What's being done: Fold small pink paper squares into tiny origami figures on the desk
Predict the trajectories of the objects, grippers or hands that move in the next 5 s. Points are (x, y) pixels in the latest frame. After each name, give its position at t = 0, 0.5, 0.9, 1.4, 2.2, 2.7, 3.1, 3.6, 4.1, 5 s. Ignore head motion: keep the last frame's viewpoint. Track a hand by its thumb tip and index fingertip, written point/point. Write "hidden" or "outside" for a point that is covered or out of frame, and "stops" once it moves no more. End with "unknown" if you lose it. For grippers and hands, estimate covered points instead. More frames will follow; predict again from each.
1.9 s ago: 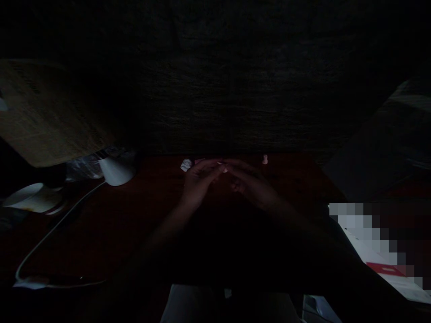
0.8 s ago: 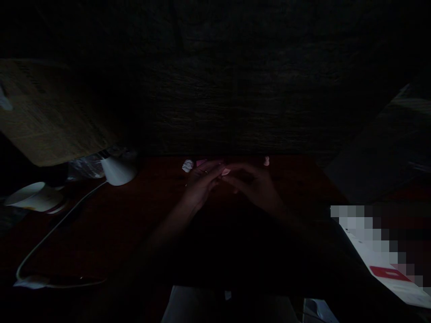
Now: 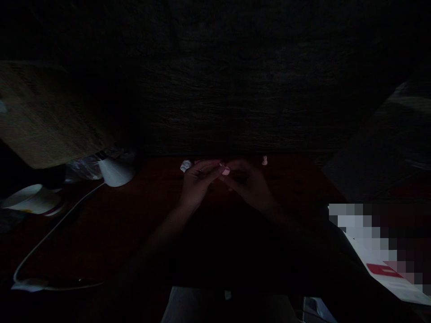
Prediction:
right hand: (220, 176)/(224, 170) (221, 174)/(225, 169) (219, 176)/(223, 170) (219, 176)/(224, 171) (222, 174)/(222, 165) (223, 173)/(224, 164) (226, 170)/(221, 165) (225, 169)/(223, 165) (229, 164)/(225, 163) (225, 168)/(221, 165)

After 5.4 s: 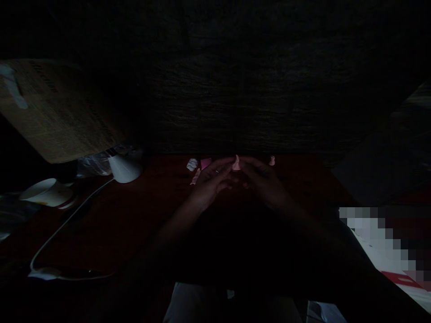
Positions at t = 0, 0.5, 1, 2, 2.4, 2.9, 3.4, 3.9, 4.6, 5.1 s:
left hand: (236, 166)/(236, 160) (237, 169)/(234, 165) (235, 163)/(237, 167) (236, 164)/(237, 170) (233, 163)/(234, 162) (238, 172)/(240, 168) (240, 174)/(239, 170) (239, 170)/(236, 171) stops
right hand: (238, 162)/(232, 160) (237, 166)/(232, 163) (237, 165)/(237, 164) (235, 167)/(233, 164) (237, 164)/(238, 158) (238, 166)/(237, 160) (235, 168)/(236, 165) stops

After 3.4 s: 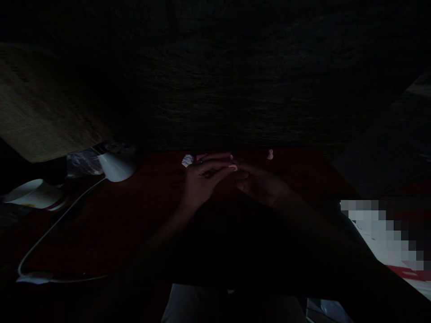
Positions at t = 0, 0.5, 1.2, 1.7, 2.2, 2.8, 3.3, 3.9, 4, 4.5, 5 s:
small folded pink paper piece: (233, 166) (233, 168) (232, 165) (234, 164) (233, 166) (232, 170) (234, 173) (234, 175) (234, 174) (236, 161) (228, 163)
left hand: (235, 169)/(234, 165) (234, 166)/(232, 166) (233, 164)/(230, 166) (234, 164)/(230, 165) (235, 166)/(233, 159) (233, 166)/(231, 169) (238, 168)/(234, 168) (239, 175)/(232, 175) (239, 175)/(232, 173) (228, 155)/(232, 165) (230, 162)/(228, 161)
right hand: (230, 164)/(232, 161) (230, 163)/(232, 162) (229, 162)/(235, 160) (228, 161)/(233, 159) (231, 161)/(230, 157) (228, 164)/(230, 161) (228, 166)/(231, 163) (226, 167)/(229, 166) (227, 168)/(229, 167) (237, 155)/(239, 151) (233, 156)/(233, 164)

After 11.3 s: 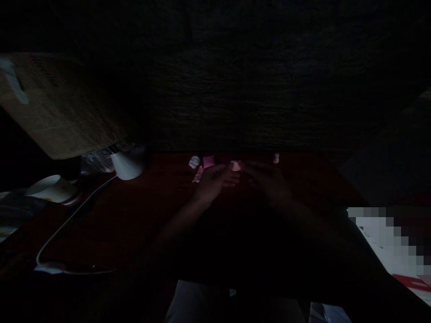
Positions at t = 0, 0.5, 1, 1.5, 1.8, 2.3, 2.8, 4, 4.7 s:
small folded pink paper piece: (236, 166) (235, 167) (234, 169) (238, 166) (240, 164) (237, 163) (236, 162) (245, 174) (247, 177)
left hand: (235, 163)/(237, 171) (235, 163)/(235, 170) (234, 163)/(234, 169) (232, 162)/(232, 167) (233, 170)/(234, 163) (235, 167)/(236, 165) (233, 166)/(235, 163) (245, 177)/(242, 175) (250, 180)/(246, 178)
right hand: (236, 164)/(236, 167) (236, 168)/(235, 167) (236, 167)/(235, 169) (241, 167)/(240, 167) (243, 166)/(244, 166) (242, 164)/(238, 168) (237, 169)/(233, 161) (244, 163)/(240, 155) (245, 168)/(242, 160)

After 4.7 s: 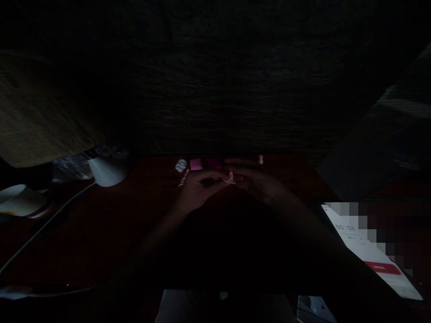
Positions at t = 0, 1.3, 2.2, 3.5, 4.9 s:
small folded pink paper piece: (230, 179) (230, 177) (231, 178) (222, 168) (216, 171)
left hand: (233, 182)/(230, 180) (228, 180)/(230, 179) (228, 181)/(230, 180) (222, 170)/(221, 169) (211, 160)/(214, 160)
right hand: (228, 170)/(226, 163) (229, 170)/(227, 167) (229, 169)/(227, 163) (222, 170)/(218, 168) (219, 177)/(216, 175)

